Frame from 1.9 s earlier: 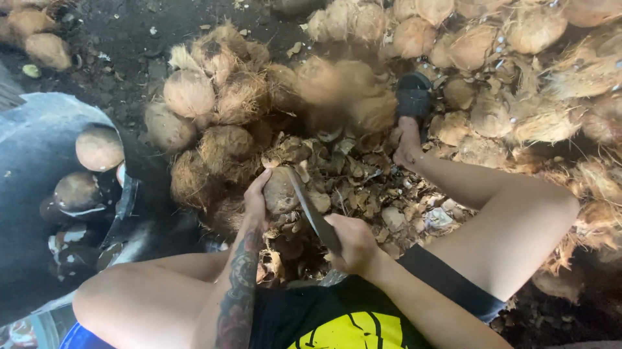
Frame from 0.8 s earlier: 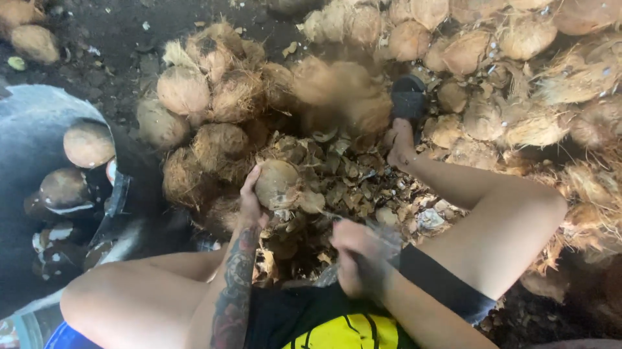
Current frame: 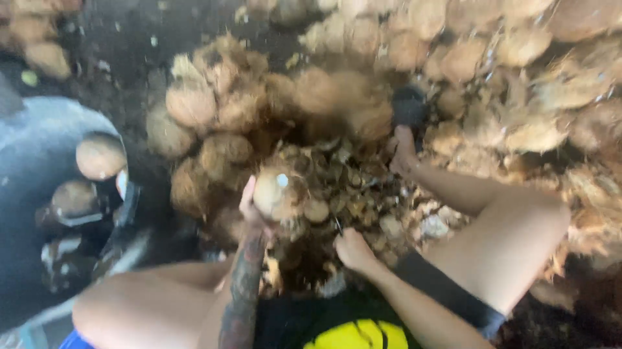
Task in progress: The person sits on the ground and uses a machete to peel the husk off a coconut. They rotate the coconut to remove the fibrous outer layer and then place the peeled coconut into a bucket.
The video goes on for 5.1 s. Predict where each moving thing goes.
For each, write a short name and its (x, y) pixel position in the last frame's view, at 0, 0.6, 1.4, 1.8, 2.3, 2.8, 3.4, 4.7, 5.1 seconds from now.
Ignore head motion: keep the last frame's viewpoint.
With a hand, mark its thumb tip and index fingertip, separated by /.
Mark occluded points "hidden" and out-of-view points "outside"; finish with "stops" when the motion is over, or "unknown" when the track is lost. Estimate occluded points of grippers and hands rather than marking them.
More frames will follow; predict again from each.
dark curved machete: (337, 223) (321, 214) (329, 217) (358, 187) (317, 208) (448, 268) (454, 279) (322, 229) (458, 285)
left hand: (252, 178)/(273, 170) (275, 181)/(283, 181) (257, 174)/(274, 168) (274, 182)/(288, 179) (278, 183)/(284, 183) (269, 182)/(287, 182) (270, 183)/(284, 184) (274, 184)/(283, 181) (269, 186)/(278, 183)
right hand: (332, 241)/(337, 253) (327, 236)/(330, 246) (331, 235)/(329, 244) (331, 227)/(325, 206) (332, 258)/(334, 263) (358, 282)/(355, 285) (338, 259)/(337, 261) (335, 258)/(334, 259) (353, 267)/(361, 274)

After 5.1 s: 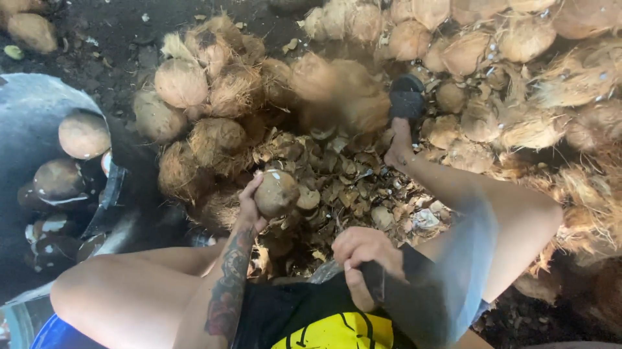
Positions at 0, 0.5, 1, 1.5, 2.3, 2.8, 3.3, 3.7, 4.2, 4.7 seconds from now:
round brown coconut: (276, 193) (291, 197) (277, 185) (276, 184) (276, 189) (279, 192) (274, 187) (273, 181) (272, 191) (275, 194)
dark curved machete: (447, 281) (374, 189) (309, 216) (346, 234) (330, 218) (312, 210) (305, 215) (322, 196) (310, 217) (309, 229)
left hand: (263, 173)/(273, 170) (280, 181)/(292, 180) (260, 171)/(275, 162) (263, 172)/(271, 163) (251, 172)/(277, 172) (274, 182)/(279, 175) (259, 180)/(275, 161) (244, 173)/(275, 164) (244, 175)/(274, 165) (257, 176)/(271, 174)
right hand: (343, 258)/(351, 266) (343, 255)/(350, 258) (321, 260)/(323, 259) (324, 244)/(325, 248) (328, 251)/(331, 254) (328, 248)/(329, 255) (310, 270)/(313, 263) (312, 261)/(321, 268) (316, 252)/(320, 255) (313, 252)/(317, 246)

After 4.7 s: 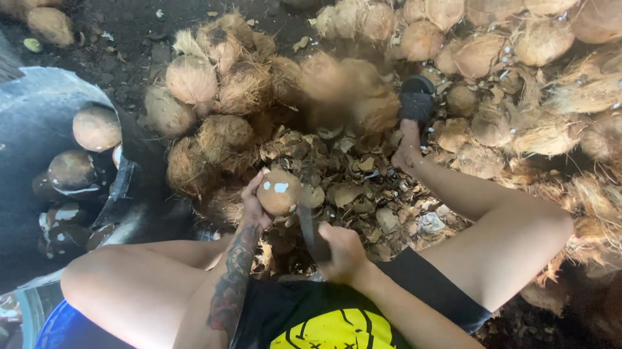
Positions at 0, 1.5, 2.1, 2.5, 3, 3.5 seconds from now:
dark curved machete: (311, 228) (308, 201) (321, 206) (320, 198) (315, 207) (326, 185)
left hand: (260, 174)/(275, 172) (253, 177)/(276, 179) (264, 171)/(289, 170) (246, 161)/(281, 154) (283, 169)/(289, 172) (263, 165)/(292, 161)
right hand: (315, 251)/(319, 245) (319, 245)/(321, 226) (324, 238)/(330, 243) (322, 239)/(322, 235) (326, 244)/(328, 226) (329, 228)/(334, 230)

